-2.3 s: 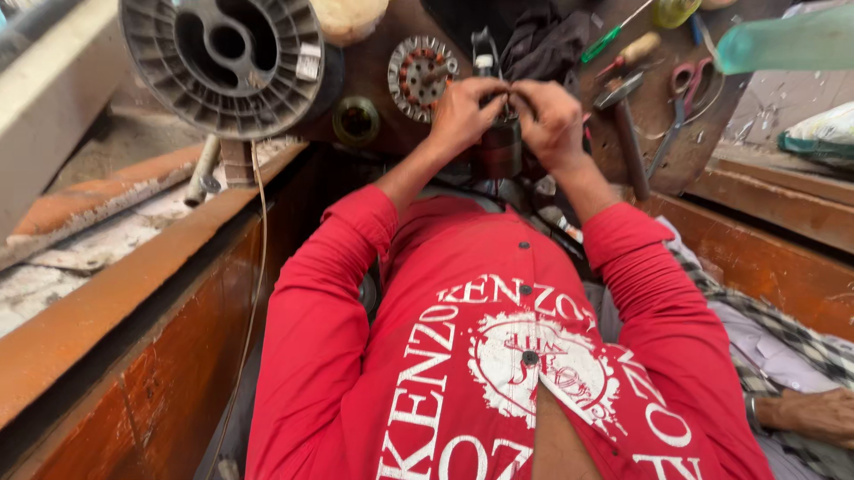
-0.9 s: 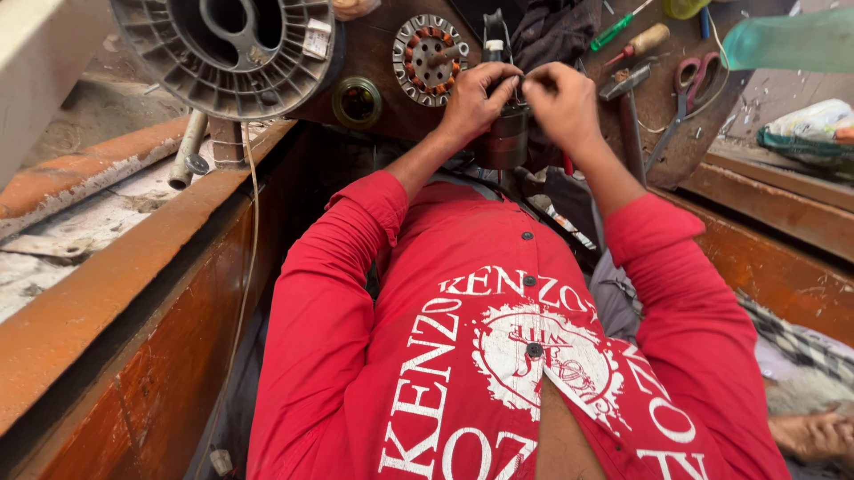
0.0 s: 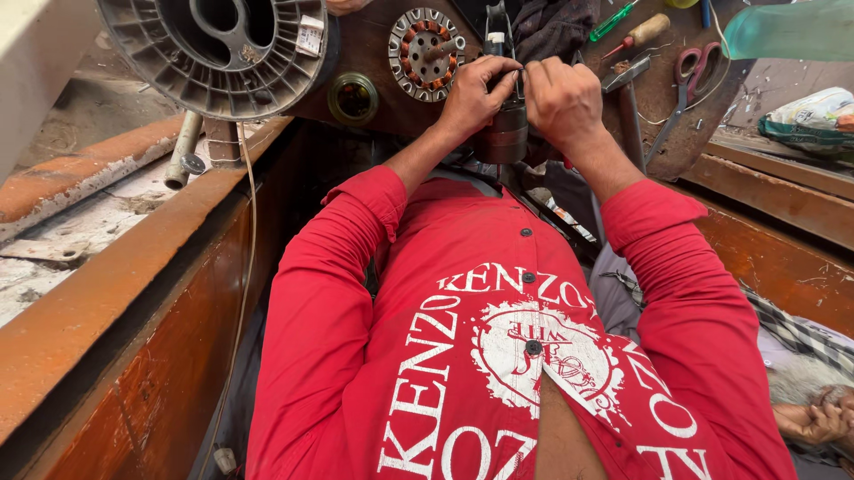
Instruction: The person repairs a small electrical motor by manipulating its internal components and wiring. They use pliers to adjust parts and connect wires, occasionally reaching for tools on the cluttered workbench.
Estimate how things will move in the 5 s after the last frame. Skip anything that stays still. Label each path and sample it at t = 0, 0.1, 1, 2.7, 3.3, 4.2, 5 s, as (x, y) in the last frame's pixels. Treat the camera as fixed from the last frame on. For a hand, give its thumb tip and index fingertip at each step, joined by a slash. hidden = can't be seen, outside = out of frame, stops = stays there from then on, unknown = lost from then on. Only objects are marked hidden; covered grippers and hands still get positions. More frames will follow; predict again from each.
small metal electric motor: (502, 125) (504, 128) (501, 129) hidden (552, 81) stops
blue twin-lead wire: hidden hidden hidden hidden hidden (396, 316) (367, 252)
left hand: (523, 68)/(526, 57) (522, 69)/(526, 60) (520, 72)/(524, 64) (384, 339)/(376, 344) (343, 373)/(339, 386) (382, 287)/(395, 287) (423, 364)/(436, 354)

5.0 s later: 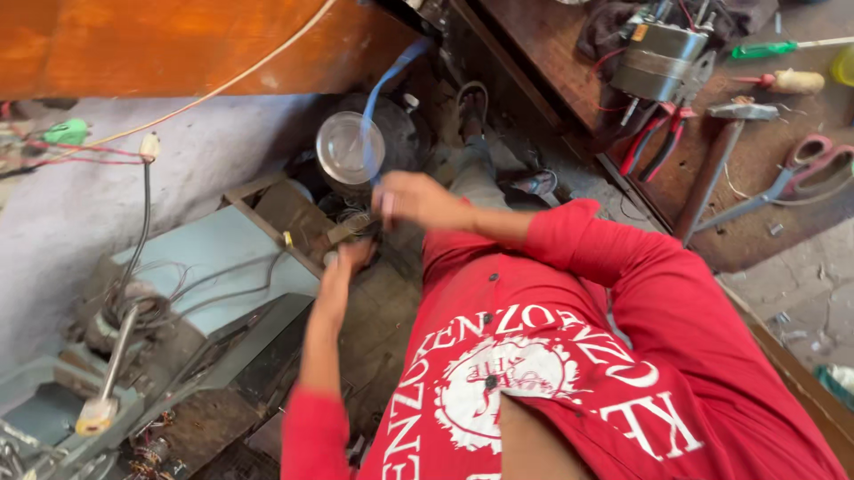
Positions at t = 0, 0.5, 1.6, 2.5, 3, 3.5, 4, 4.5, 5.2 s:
small metal electric motor: (660, 60) (660, 60) (646, 54) (635, 58) (635, 58) (635, 58) (642, 45) (650, 73) (620, 60)
blue twin-lead wire: (372, 107) (415, 102) (519, 99) (526, 50) (519, 46) (536, 95) (529, 56) (492, 2) outside
left hand: (343, 254)/(362, 263) (406, 279)/(403, 255) (496, 45)/(516, 64) (531, 50)/(530, 63) (532, 44)/(528, 57) (537, 97)/(538, 107) (524, 62)/(515, 72) (494, 15)/(485, 27) outside
right hand: (390, 205)/(383, 205) (420, 92)/(396, 103) (643, 74)/(654, 65) (566, 114)/(578, 110) (558, 91)/(561, 100) (519, 163)/(528, 155) (592, 61)/(703, 48) (684, 90)/(659, 54) (634, 68)/(651, 42)

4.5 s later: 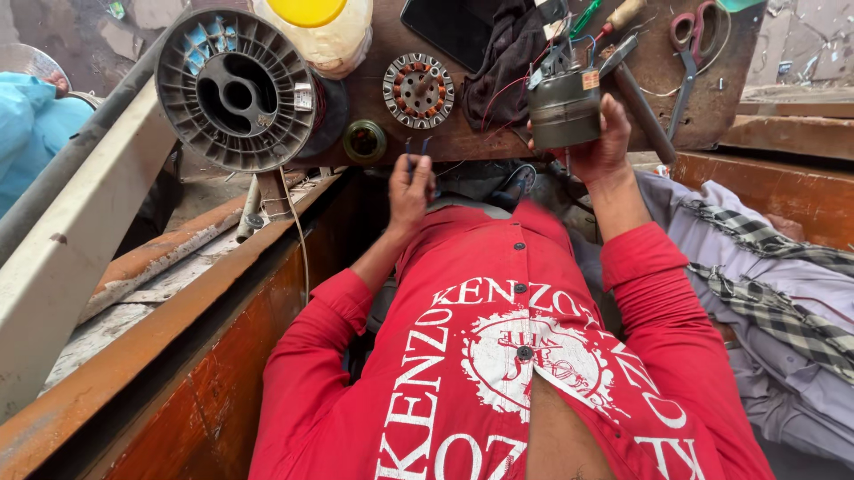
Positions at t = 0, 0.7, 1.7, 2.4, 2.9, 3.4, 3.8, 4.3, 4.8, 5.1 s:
small metal electric motor: (564, 107) (523, 101) (535, 91) (521, 82) (536, 104) (536, 104) (525, 89) (514, 84) stops
blue twin-lead wire: (416, 152) (326, 203) (383, 183) (414, 160) (381, 172) (452, 140) (483, 86) (476, 81) (475, 95) (477, 93)
left hand: (426, 158)/(425, 167) (326, 200)/(332, 203) (382, 178)/(391, 184) (415, 147)/(428, 153) (389, 162)/(397, 169) (467, 120)/(478, 123) (507, 61)/(506, 48) (489, 65)/(487, 73) (493, 71)/(494, 74) (499, 77)/(496, 77)
right hand: (600, 102)/(555, 90) (540, 101)/(529, 72) (523, 124)/(562, 60) (515, 82)/(520, 63) (507, 151)/(506, 139) (487, 198)/(481, 185) (511, 72)/(514, 62) (507, 59)/(516, 54) (497, 81)/(500, 62) (499, 74)/(499, 70)

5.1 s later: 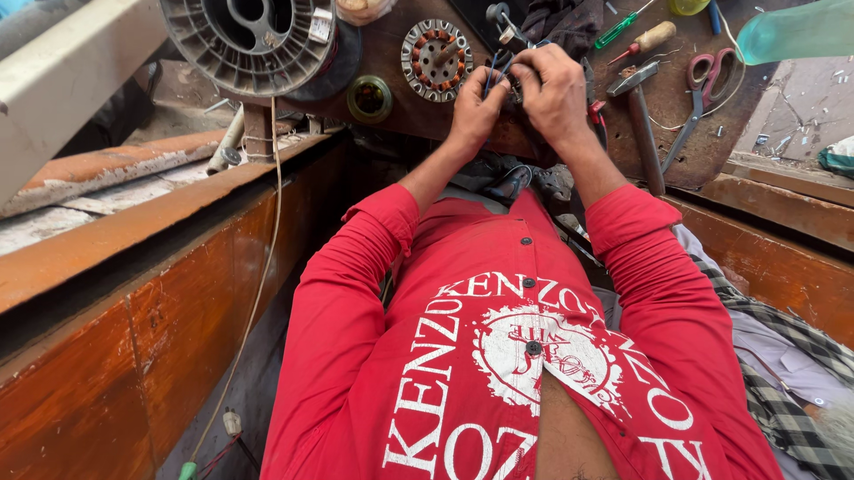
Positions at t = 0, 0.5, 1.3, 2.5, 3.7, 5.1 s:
small metal electric motor: (528, 83) (523, 97) (531, 96) (546, 104) (542, 101) (549, 105)
blue twin-lead wire: (491, 79) (477, 73) (490, 51) (526, 53) (522, 51) (457, 86)
left hand: (516, 67)/(513, 67) (499, 57)/(501, 57) (519, 34)/(525, 32) (542, 43)/(545, 38) (545, 40)/(547, 33) (469, 72)/(482, 65)
right hand: (517, 65)/(518, 60) (528, 78)/(527, 75) (538, 56)/(535, 35) (564, 60)/(568, 47) (556, 63)/(561, 55) (475, 91)/(467, 76)

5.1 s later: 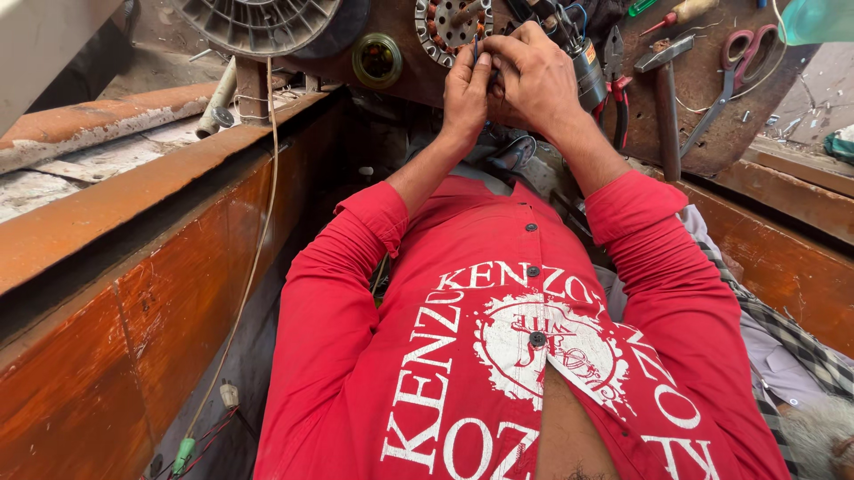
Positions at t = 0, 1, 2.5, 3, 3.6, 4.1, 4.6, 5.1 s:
blue twin-lead wire: (476, 53) (471, 72) (481, 82) (482, 72) (484, 69) (491, 70) (490, 78) (494, 85)
scissors with reddish handles: (729, 80) (729, 80) (725, 72) (601, 159) (557, 130) (560, 128) (686, 78) (651, 65)
left hand: (491, 37)/(505, 30) (494, 68)/(496, 61) (501, 78)/(503, 75) (507, 70)/(508, 63) (509, 71)/(511, 59) (512, 70)/(516, 57) (511, 77)/(514, 68) (514, 83)/(516, 75)
right hand: (495, 60)/(488, 42) (593, 138)/(618, 112) (769, 55)/(791, 28) (597, 224)/(586, 172) (548, 178)/(568, 124) (544, 174)/(569, 121) (646, 134)/(710, 67) (642, 108)/(679, 65)

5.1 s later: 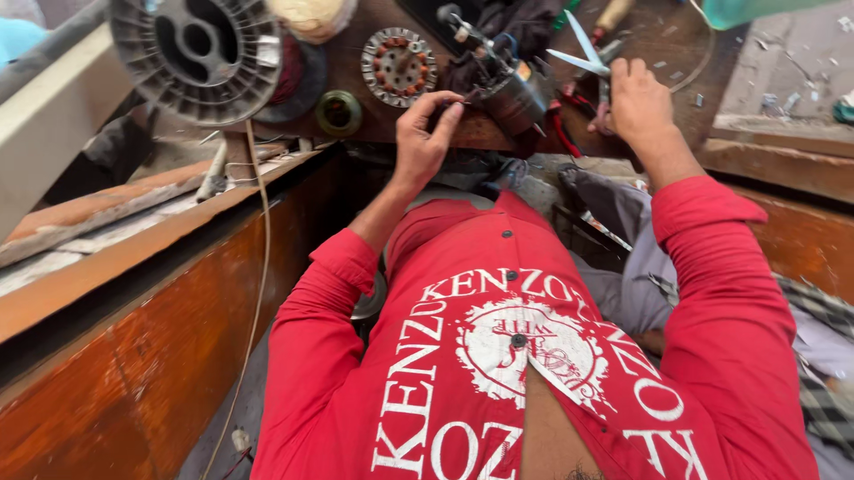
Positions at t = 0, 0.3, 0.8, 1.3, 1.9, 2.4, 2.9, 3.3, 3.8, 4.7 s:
blue twin-lead wire: (440, 112) (444, 112) (452, 113) (472, 118) (477, 126) (475, 136) (457, 100) (479, 105) (486, 145) (528, 190)
left hand: (457, 107)/(458, 100) (461, 109)/(461, 101) (461, 113)/(466, 106) (471, 128)/(476, 107) (462, 139)/(475, 105) (461, 148)/(476, 115) (457, 102)/(468, 95) (461, 84)/(474, 80) (440, 84)/(451, 75) (397, 329)/(389, 328)
right hand: (597, 110)/(619, 65) (583, 100)/(594, 79) (478, 112)/(474, 100) (481, 120)/(479, 107) (486, 129)/(485, 121) (479, 134)/(483, 140) (487, 131)/(488, 127) (466, 143)/(469, 116) (483, 167)/(476, 157) (561, 142)/(555, 146)

